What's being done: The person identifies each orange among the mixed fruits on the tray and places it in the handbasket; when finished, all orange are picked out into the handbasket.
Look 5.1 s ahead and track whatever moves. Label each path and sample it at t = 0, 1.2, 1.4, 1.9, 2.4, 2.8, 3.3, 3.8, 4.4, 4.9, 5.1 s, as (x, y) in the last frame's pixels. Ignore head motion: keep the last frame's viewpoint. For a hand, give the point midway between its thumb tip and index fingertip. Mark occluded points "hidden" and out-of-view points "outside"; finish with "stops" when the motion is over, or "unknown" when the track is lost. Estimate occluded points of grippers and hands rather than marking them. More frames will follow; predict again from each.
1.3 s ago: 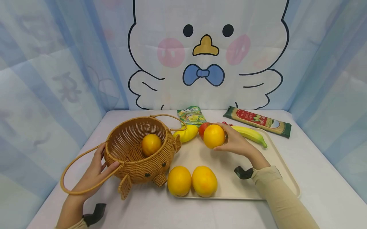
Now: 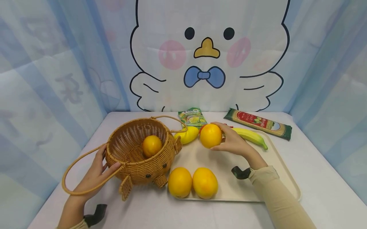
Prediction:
orange: (210, 135) (207, 135) (206, 134) (204, 133) (202, 133) (200, 133) (197, 130) (195, 130) (192, 129) (190, 129) (189, 129)
right hand: (211, 135) (207, 134) (206, 134) (205, 133) (203, 133) (201, 132) (198, 130) (196, 129) (192, 129) (190, 129) (189, 129)

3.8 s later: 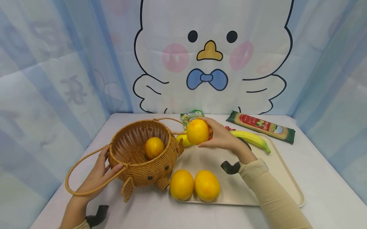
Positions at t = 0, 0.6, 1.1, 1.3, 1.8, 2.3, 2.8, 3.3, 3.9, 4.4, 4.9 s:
orange: (197, 132) (194, 131) (192, 131) (191, 131) (187, 130) (185, 129) (180, 128) (176, 127) (171, 128) (165, 128) (159, 129)
right hand: (198, 132) (195, 131) (192, 131) (191, 131) (188, 130) (185, 129) (181, 128) (177, 127) (172, 127) (166, 128) (161, 128)

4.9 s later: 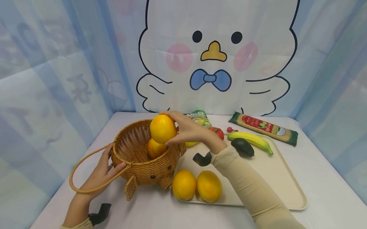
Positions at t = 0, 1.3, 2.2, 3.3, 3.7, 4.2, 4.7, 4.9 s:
orange: (163, 128) (143, 129) (138, 129) (132, 136) (132, 137) (132, 137) (130, 139) (132, 141)
right hand: (164, 128) (144, 128) (140, 129) (135, 135) (135, 136) (134, 137) stops

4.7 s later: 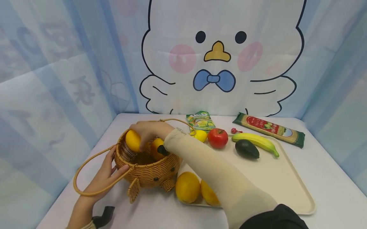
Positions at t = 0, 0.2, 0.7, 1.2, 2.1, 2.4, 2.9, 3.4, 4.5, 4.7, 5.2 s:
orange: (134, 141) (135, 142) (136, 148) (136, 151) (138, 158) (137, 159) (137, 160) (136, 160) (141, 160) stops
right hand: (136, 140) (137, 142) (138, 144) (140, 149) (143, 155) (143, 157) (141, 160) (140, 160) (132, 150) (132, 148) (135, 145)

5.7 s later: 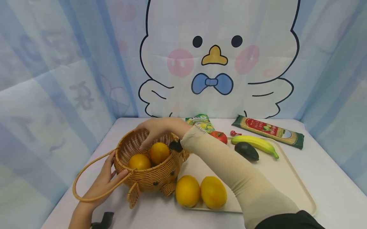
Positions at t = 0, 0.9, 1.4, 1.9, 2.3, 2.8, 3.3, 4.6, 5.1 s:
right hand: (139, 140) (151, 131) (161, 125) (174, 118) (189, 112) (199, 106) (214, 105) (226, 123) (225, 136)

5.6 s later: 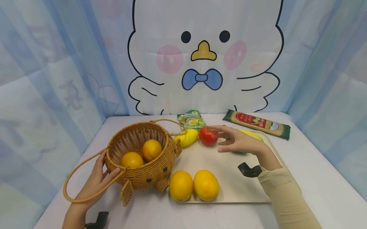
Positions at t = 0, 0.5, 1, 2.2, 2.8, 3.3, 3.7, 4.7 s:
orange: (206, 185) (206, 185) (206, 185) (206, 185) (206, 186) (206, 185) (209, 180) (214, 146)
right hand: (212, 138) (212, 147) (210, 159) (210, 173) (205, 183) (204, 182) (208, 177) (212, 146)

